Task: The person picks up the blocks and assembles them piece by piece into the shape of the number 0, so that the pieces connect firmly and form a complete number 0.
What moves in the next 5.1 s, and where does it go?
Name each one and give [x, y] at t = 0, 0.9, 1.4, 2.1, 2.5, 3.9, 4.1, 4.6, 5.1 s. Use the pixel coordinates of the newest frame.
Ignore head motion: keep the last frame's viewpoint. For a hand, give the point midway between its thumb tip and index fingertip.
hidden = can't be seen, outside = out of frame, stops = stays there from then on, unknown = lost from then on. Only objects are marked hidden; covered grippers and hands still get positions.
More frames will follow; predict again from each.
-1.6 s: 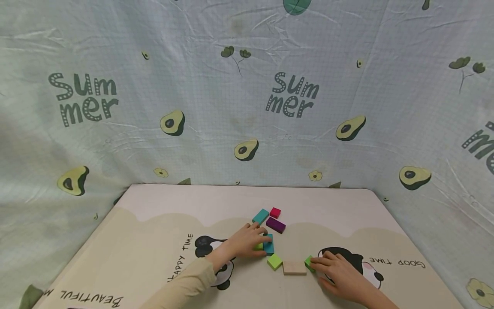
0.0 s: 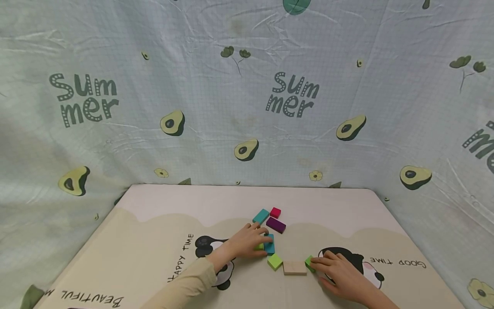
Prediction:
purple rectangular block: [276, 225] [276, 225] [276, 225] [276, 225] [276, 225] [275, 226] [276, 226] [283, 229] [291, 232]
right hand: [309, 273] [309, 272] [308, 265] [297, 235] [287, 227] [272, 226] [273, 227] [277, 230] [285, 234]

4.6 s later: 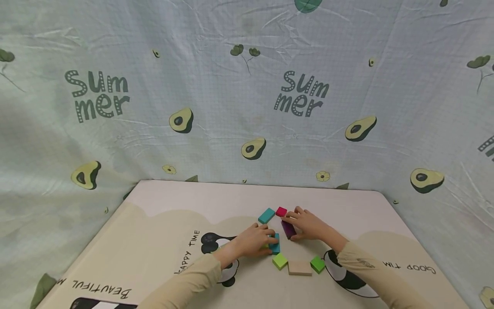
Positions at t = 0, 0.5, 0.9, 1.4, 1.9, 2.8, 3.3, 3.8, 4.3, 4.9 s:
purple rectangular block: [289, 229] [297, 232] [308, 236] [318, 241] [320, 245] stops
right hand: [283, 230] [291, 234] [301, 236] [311, 240] [313, 245] [314, 248] stops

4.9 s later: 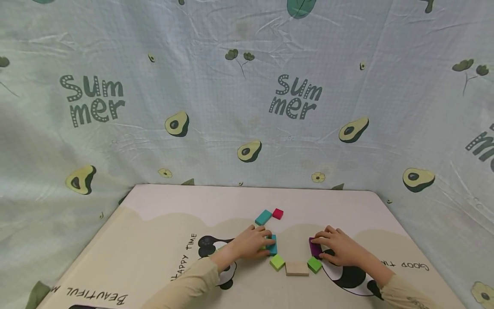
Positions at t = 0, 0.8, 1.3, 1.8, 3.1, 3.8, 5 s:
lime green square block: hidden [260, 245] [260, 245] [260, 246] [264, 233] [269, 227] [271, 226]
left hand: [269, 249] [261, 241] [257, 245] [258, 248] [262, 234] [268, 227] [270, 226]

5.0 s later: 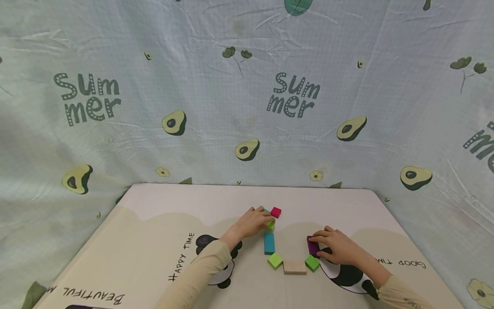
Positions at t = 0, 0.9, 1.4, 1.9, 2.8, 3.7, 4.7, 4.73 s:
left hand: [268, 225] [270, 229] [267, 230] [267, 235] stops
right hand: [310, 247] [309, 248] [310, 248] [309, 247] [310, 247] [298, 224] [273, 213] [273, 213]

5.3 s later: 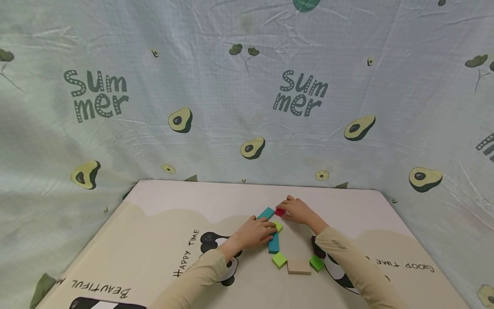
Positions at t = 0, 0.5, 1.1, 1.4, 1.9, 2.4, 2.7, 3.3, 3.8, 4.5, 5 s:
red square block: [280, 211] [284, 211] [295, 212] [301, 215] [309, 221] [313, 227] [313, 228] stops
right hand: [276, 213] [279, 213] [289, 214] [296, 216] [304, 223] [308, 228] [308, 229] [307, 230] [308, 231] [309, 235] [308, 236]

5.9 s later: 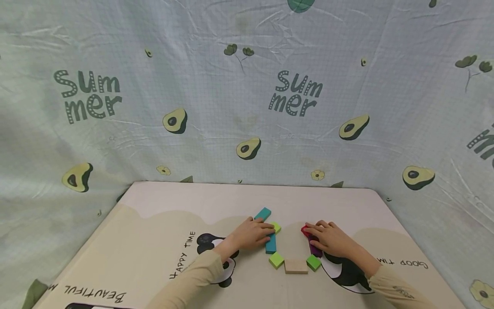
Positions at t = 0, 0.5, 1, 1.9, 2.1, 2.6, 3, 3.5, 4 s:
left hand: [270, 235] [270, 234] [270, 234] [268, 232] [266, 229] [257, 222] [255, 217] [260, 212] [261, 214]

